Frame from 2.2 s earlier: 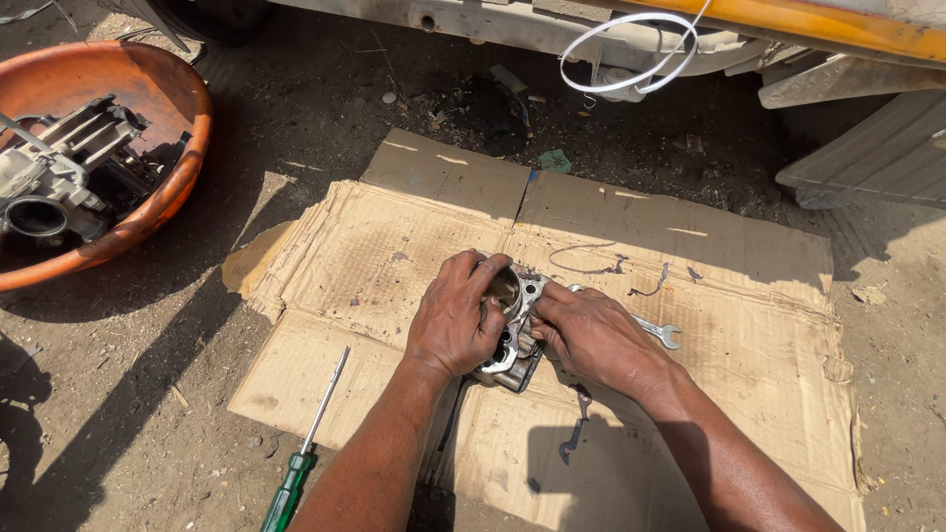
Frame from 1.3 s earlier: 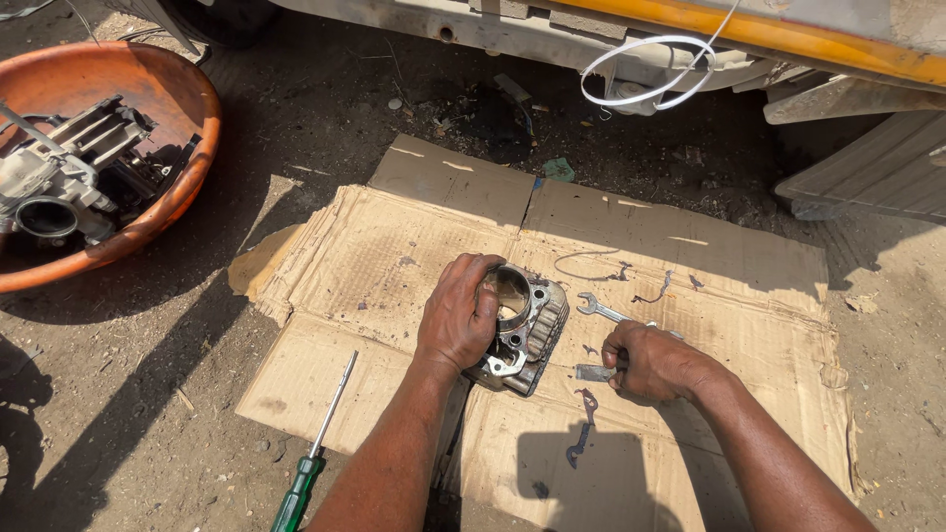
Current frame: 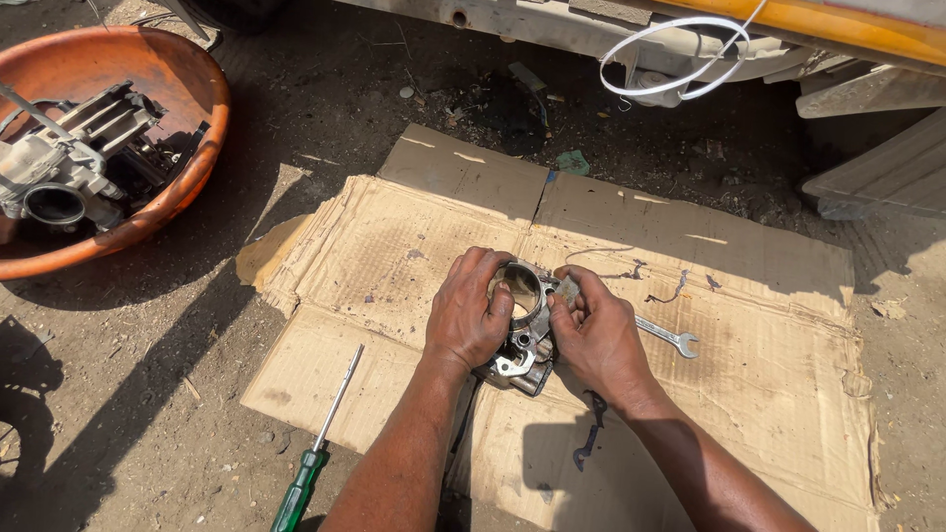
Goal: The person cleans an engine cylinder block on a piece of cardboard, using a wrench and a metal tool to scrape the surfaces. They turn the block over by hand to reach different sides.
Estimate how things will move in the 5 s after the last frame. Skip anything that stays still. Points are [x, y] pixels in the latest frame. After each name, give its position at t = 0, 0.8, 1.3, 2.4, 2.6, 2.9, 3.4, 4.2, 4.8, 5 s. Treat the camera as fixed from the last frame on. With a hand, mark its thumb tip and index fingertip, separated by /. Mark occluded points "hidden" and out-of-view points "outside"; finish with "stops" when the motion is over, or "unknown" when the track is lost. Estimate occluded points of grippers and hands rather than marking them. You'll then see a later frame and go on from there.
silver open-ended wrench: [652, 330] [636, 324] [658, 330] [625, 350] [604, 347] [584, 363] [621, 352] [573, 365] [629, 344] [572, 380]
flat metal scraper blade: [566, 294] [586, 333] stops
left hand: [505, 291]/[507, 261] [502, 292]/[505, 264] [494, 286]/[502, 264] [496, 283]/[500, 263] [496, 278]/[502, 258] [496, 279]/[501, 256] [497, 286]/[500, 264] [495, 277]/[497, 254] [496, 275]/[499, 255] [521, 273]/[512, 250]
right hand: [553, 298]/[559, 273] [629, 319]/[639, 303] [647, 331]/[647, 344] [602, 390]/[617, 335] [588, 383]/[602, 333] [574, 393]/[588, 339] [608, 386]/[656, 321] [567, 396]/[588, 338] [579, 395]/[606, 338] [556, 401]/[567, 360]

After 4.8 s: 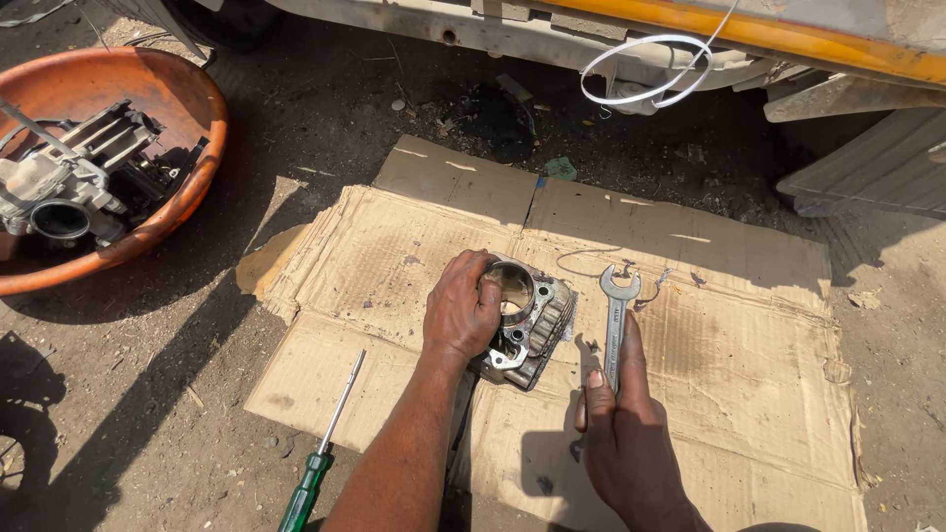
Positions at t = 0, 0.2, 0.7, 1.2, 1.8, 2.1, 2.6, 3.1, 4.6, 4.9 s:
finned metal engine cylinder block: [522, 324] [517, 326] [508, 325] [517, 321] [537, 309] [532, 306] [525, 304] [533, 305] [524, 310] [526, 310]
silver open-ended wrench: [612, 340] [559, 377] [561, 370] [585, 321] [606, 298] [645, 299] [574, 327] [631, 278] [622, 325] [611, 336]
left hand: [485, 281]/[488, 261] [509, 277]/[499, 256] [527, 322]/[510, 272] [546, 330]/[459, 287] [556, 327]/[497, 268] [556, 345]/[499, 261] [545, 358]/[496, 261] [542, 364]/[497, 265] [539, 353]/[509, 258] [550, 340]/[507, 266]
right hand: [568, 392]/[592, 337] [546, 399]/[556, 360] [551, 384]/[541, 390] [573, 330]/[557, 325] [596, 323]/[582, 314] [648, 334]/[641, 309] [592, 336]/[586, 302] [605, 318]/[608, 279] [619, 353]/[627, 314] [610, 349]/[609, 319]

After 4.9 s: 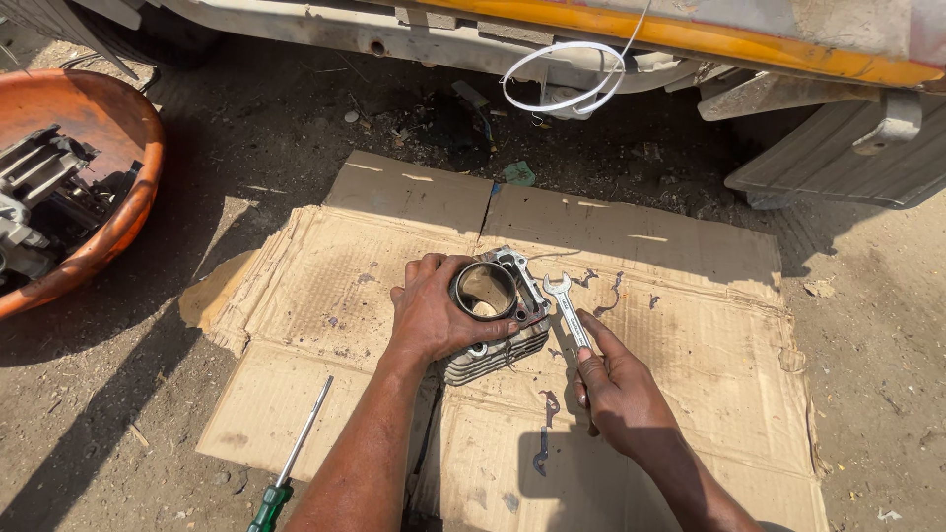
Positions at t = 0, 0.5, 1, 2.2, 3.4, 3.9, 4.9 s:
finned metal engine cylinder block: [494, 313] [471, 298] [470, 296] [474, 297] [474, 292] [477, 287] [467, 276]
silver open-ended wrench: [579, 335] [598, 281] [522, 323] [534, 301] [561, 337] [540, 313] [540, 313]
flat metal scraper blade: hidden [516, 322] [516, 322] [516, 322] [516, 322] [549, 314] [508, 295]
left hand: [519, 343]/[475, 269] [494, 319]/[426, 264] [500, 329]/[433, 257] [492, 326]/[431, 259] [485, 342]/[435, 253] [493, 333]/[433, 253] [507, 324]/[423, 262]
right hand: [578, 349]/[578, 317] [591, 310]/[598, 265] [557, 324]/[555, 289] [555, 322]/[556, 293] [512, 332]/[543, 307] [562, 329]/[577, 331] [501, 296]/[515, 290]

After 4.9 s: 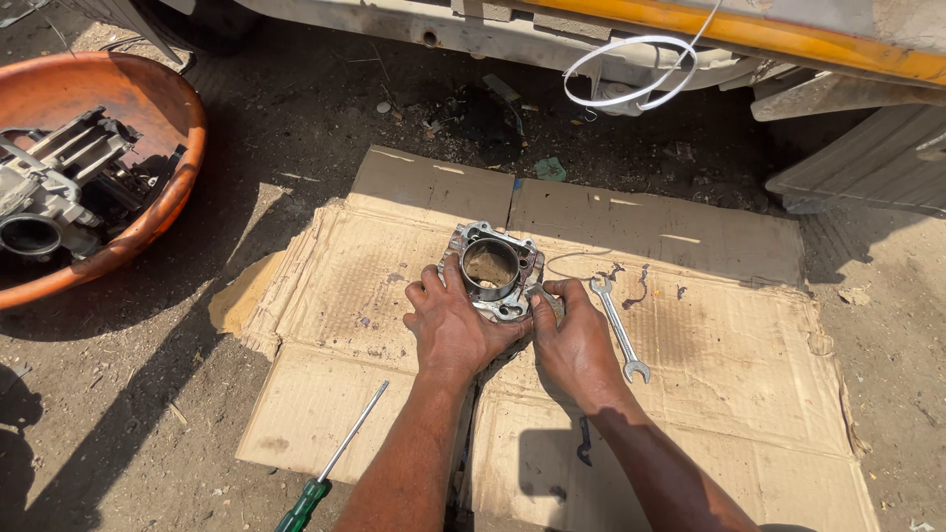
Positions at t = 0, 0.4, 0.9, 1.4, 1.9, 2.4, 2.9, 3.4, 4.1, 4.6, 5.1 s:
finned metal engine cylinder block: [495, 278] [497, 277] [494, 272] [497, 282] [503, 310] [506, 306] [490, 338] stops
flat metal scraper blade: [547, 300] [535, 304] [532, 276] [582, 219] [581, 319] [633, 271] [596, 305] [550, 328] [538, 325] [539, 324] [560, 271]
left hand: [536, 328]/[449, 262] [530, 309]/[449, 260] [525, 313]/[447, 261] [531, 339]/[454, 261] [501, 379]/[475, 268] [524, 311]/[478, 266] [495, 359]/[501, 279] [527, 349]/[499, 290] [505, 361]/[501, 279] stops
right hand: [532, 299]/[543, 294] [524, 300]/[542, 308] [524, 280]/[545, 281] [593, 228]/[581, 239] [553, 330]/[557, 293] [594, 265]/[592, 274] [596, 323]/[582, 288] [541, 333]/[543, 330] [524, 338]/[538, 325] [524, 330]/[542, 320] [560, 276]/[552, 265]

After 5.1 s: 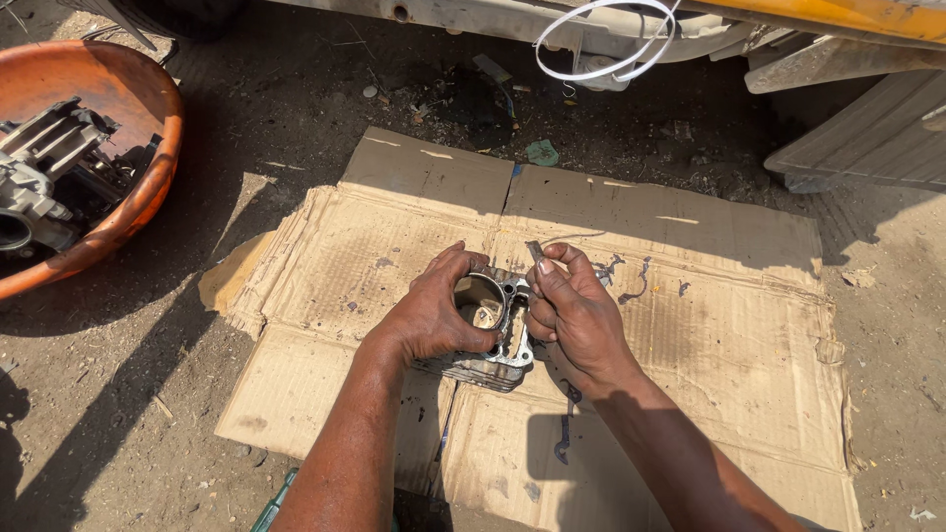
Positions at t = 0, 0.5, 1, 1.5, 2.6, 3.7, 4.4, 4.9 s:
finned metal engine cylinder block: [486, 327] [485, 326] [488, 328] [486, 323] [479, 332] [475, 331] [468, 329] [465, 328]
flat metal scraper blade: [538, 256] [504, 276] [567, 262] [557, 285] [495, 285] [512, 320] [524, 353] [500, 345]
left hand: [493, 350]/[487, 264] [490, 350]/[493, 269] [487, 351]/[492, 275] [490, 351]/[437, 267] [477, 267]/[458, 278] [466, 263]/[452, 280] [468, 257]/[449, 274] [465, 266]/[466, 273]
right hand: [546, 261]/[540, 250] [509, 321]/[502, 260] [548, 264]/[552, 249] [534, 286]/[546, 303] [507, 301]/[495, 291] [508, 331]/[498, 323] [535, 355]/[536, 350] [499, 360]/[521, 351]

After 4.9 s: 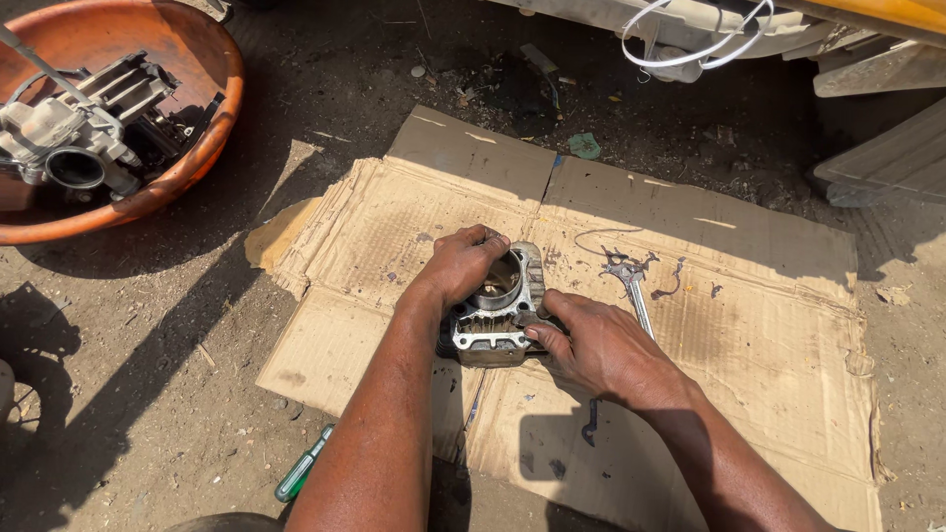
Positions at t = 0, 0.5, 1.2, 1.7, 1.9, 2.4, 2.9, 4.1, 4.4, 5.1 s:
finned metal engine cylinder block: [495, 303] [495, 306] [493, 305] [493, 298] [492, 304] [483, 305] [502, 298] [508, 321] [506, 315] [555, 253]
flat metal scraper blade: [532, 321] [533, 328] [541, 328] [561, 273] [562, 270] [575, 252] [579, 252] [603, 290] [604, 257] [633, 259]
left hand: [502, 242]/[499, 250] [502, 239]/[496, 249] [503, 239]/[498, 250] [490, 218]/[489, 223] [494, 209]/[501, 245] [502, 221]/[436, 212] [522, 284]/[476, 245] [531, 339]/[508, 255] [526, 306]/[506, 258] [540, 247]/[483, 225]
right hand: [531, 334]/[551, 329] [525, 334]/[545, 330] [532, 340]/[553, 327] [573, 287]/[578, 293] [573, 287]/[578, 290] [585, 268]/[589, 273] [575, 262]/[572, 275] [601, 266]/[619, 266] [604, 275]/[604, 268] [625, 276]/[604, 263]

